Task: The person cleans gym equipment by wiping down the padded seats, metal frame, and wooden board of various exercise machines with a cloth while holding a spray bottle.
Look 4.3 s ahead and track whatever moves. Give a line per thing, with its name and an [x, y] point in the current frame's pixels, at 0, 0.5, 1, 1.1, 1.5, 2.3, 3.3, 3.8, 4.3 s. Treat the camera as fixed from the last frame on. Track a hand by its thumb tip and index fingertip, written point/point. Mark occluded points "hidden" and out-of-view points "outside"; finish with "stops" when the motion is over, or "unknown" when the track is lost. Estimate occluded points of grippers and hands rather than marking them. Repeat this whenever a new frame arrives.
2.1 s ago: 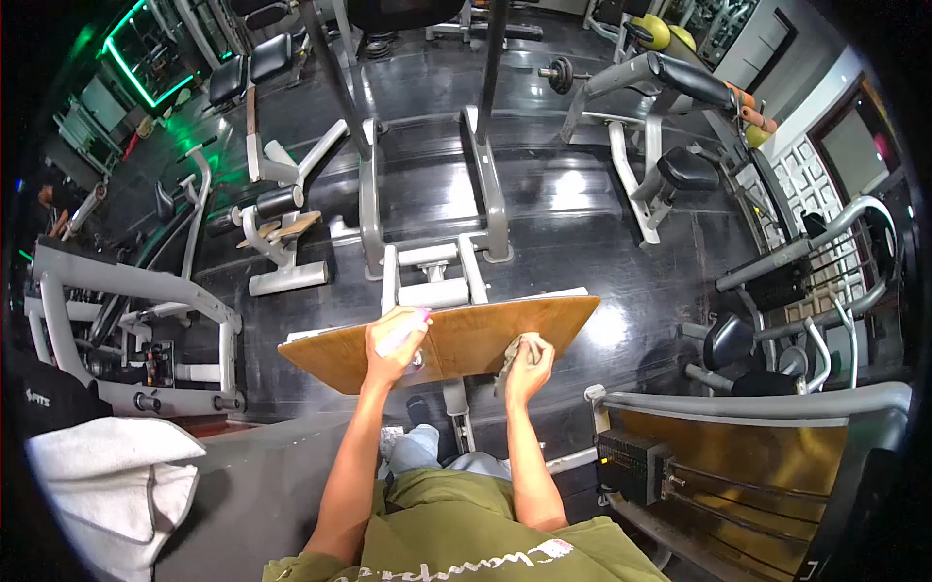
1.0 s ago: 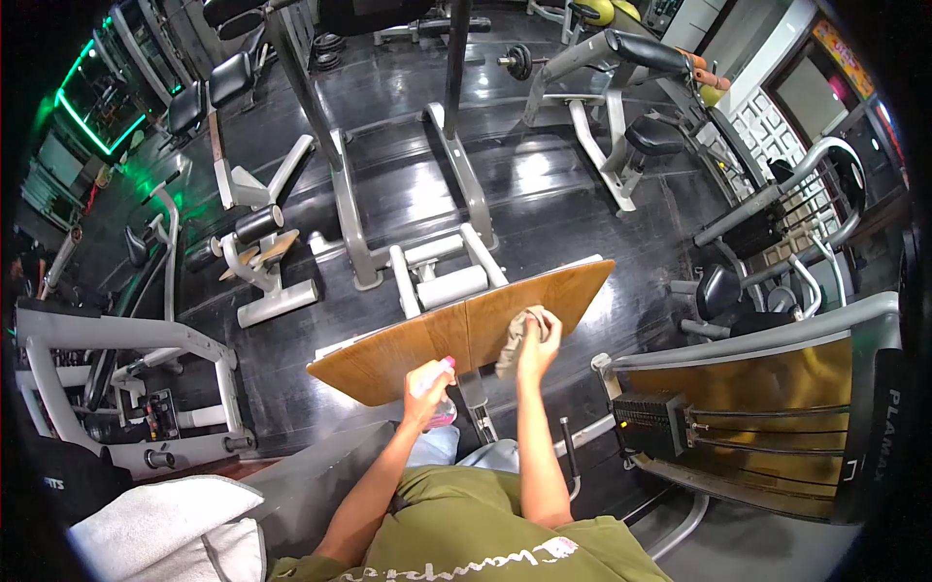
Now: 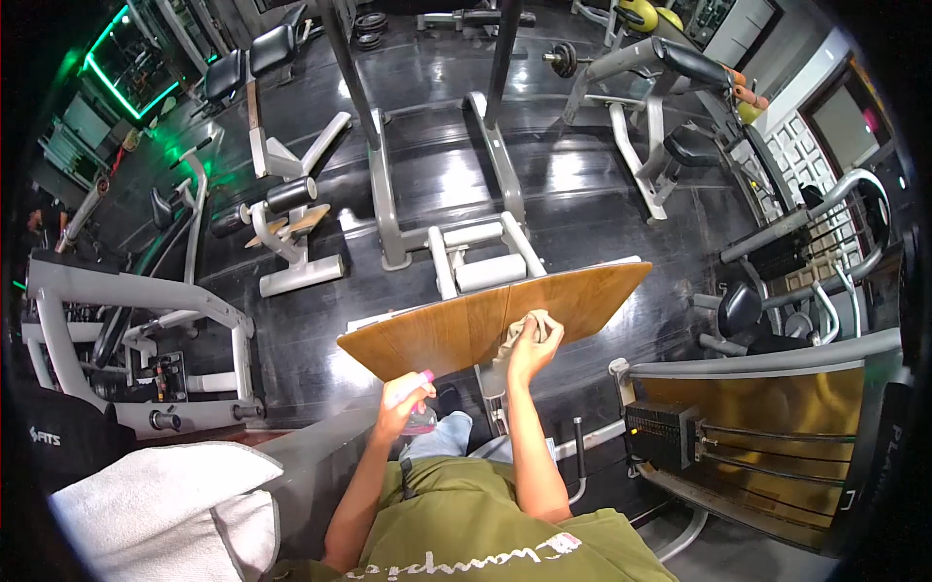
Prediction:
clear spray bottle with pink nozzle: [417, 406] [395, 412] [379, 410] [379, 411] [384, 420] [362, 436] [360, 434] [365, 435] [367, 436]
beige cleaning cloth: [520, 333] [489, 345] [475, 350] [465, 341] [448, 357] [415, 361] [376, 369] [371, 373] [388, 367]
left hand: [427, 385]/[429, 386] [405, 391]/[410, 390] [383, 382]/[391, 381] [385, 383]/[390, 380] [389, 392]/[396, 392] [363, 411]/[371, 412] [360, 410]/[367, 412] [365, 411]/[372, 412] [368, 414]/[374, 418]
right hand: [532, 315]/[541, 316] [495, 338]/[504, 329] [469, 349]/[477, 343] [462, 343]/[471, 334] [446, 362]/[451, 351] [412, 368]/[413, 354] [374, 377]/[375, 364] [370, 379]/[369, 366] [391, 376]/[387, 363]

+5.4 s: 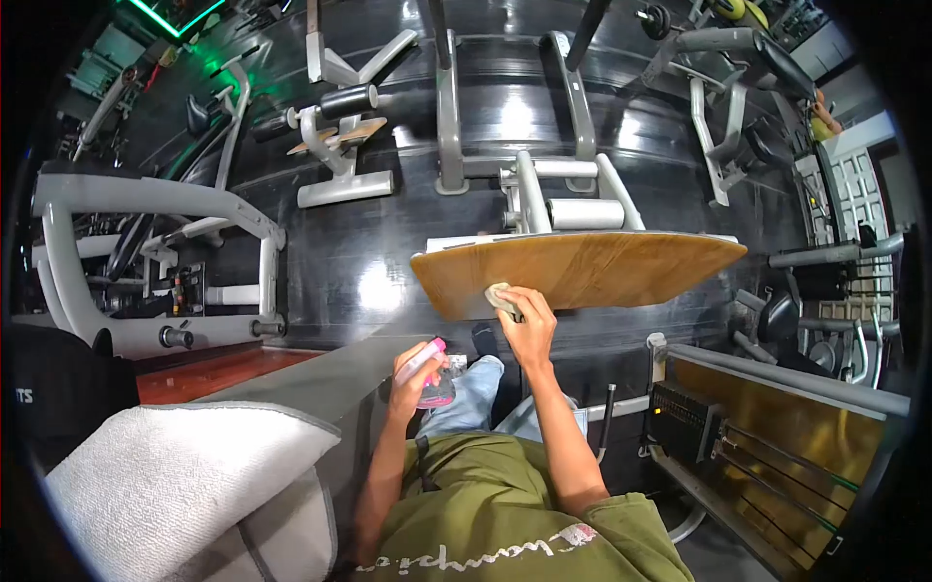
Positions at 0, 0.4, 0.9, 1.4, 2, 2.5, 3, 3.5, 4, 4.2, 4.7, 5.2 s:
clear spray bottle with pink nozzle: [431, 377] [433, 373] [445, 376] [446, 383] [461, 386] [496, 388] [538, 340] [539, 321] [558, 298] [556, 297] stops
beige cleaning cloth: [501, 298] [518, 303] [531, 307] [554, 310] [569, 307] [581, 314] [598, 348] [553, 312] [555, 314] [557, 311] [568, 314] [569, 313]
left hand: [438, 352]/[443, 357] [439, 348]/[443, 353] [448, 356]/[451, 360] [450, 364]/[453, 366] [471, 371]/[474, 374] [514, 372]/[513, 377] [553, 318]/[551, 321] [554, 311]/[549, 312] [578, 295]/[573, 293] stops
right hand: [502, 308]/[503, 293] [514, 314]/[517, 297] [525, 314]/[532, 300] [547, 312]/[557, 302] [566, 306]/[574, 299] [582, 309]/[589, 304] [617, 323]/[614, 318] [567, 297]/[574, 297] [570, 300]/[575, 303] [579, 300]/[583, 303] [594, 301]/[598, 302] [595, 298]/[598, 300]

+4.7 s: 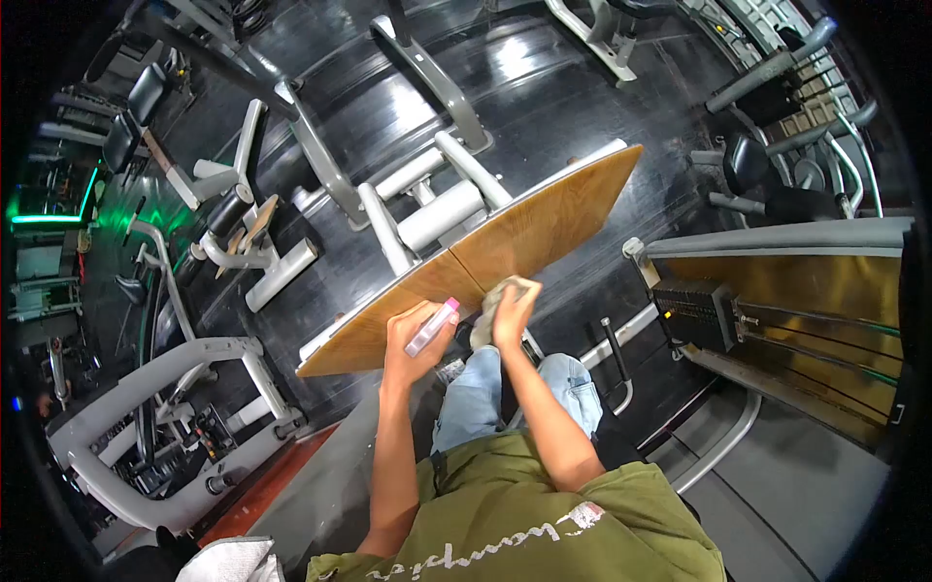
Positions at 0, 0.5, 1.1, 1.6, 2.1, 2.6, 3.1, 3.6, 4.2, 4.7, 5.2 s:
clear spray bottle with pink nozzle: [434, 332] [433, 326] [487, 314] [551, 269] [557, 270] [555, 260] [562, 260] [561, 257] [566, 255] [561, 258] [525, 309]
beige cleaning cloth: [492, 308] [492, 307] [533, 280] [531, 278] [547, 260] [568, 252] [586, 241] [572, 251] [549, 266] [543, 271] [521, 293]
left hand: [456, 315]/[451, 316] [453, 313]/[452, 315] [517, 312]/[506, 316] [585, 258]/[575, 259] [578, 265]/[572, 261] [572, 266]/[562, 259] [573, 268]/[566, 259] [576, 265]/[563, 262] [583, 260]/[570, 258] [583, 263]/[571, 257] [549, 297]/[541, 300]
right hand: [510, 282]/[518, 278] [509, 279]/[517, 276] [553, 243]/[557, 244] [549, 247]/[552, 247] [560, 243]/[564, 243] [581, 230]/[584, 229] [600, 220]/[602, 220] [588, 229]/[589, 231] [570, 245]/[571, 248] [549, 259]/[550, 259] [514, 279]/[515, 278]

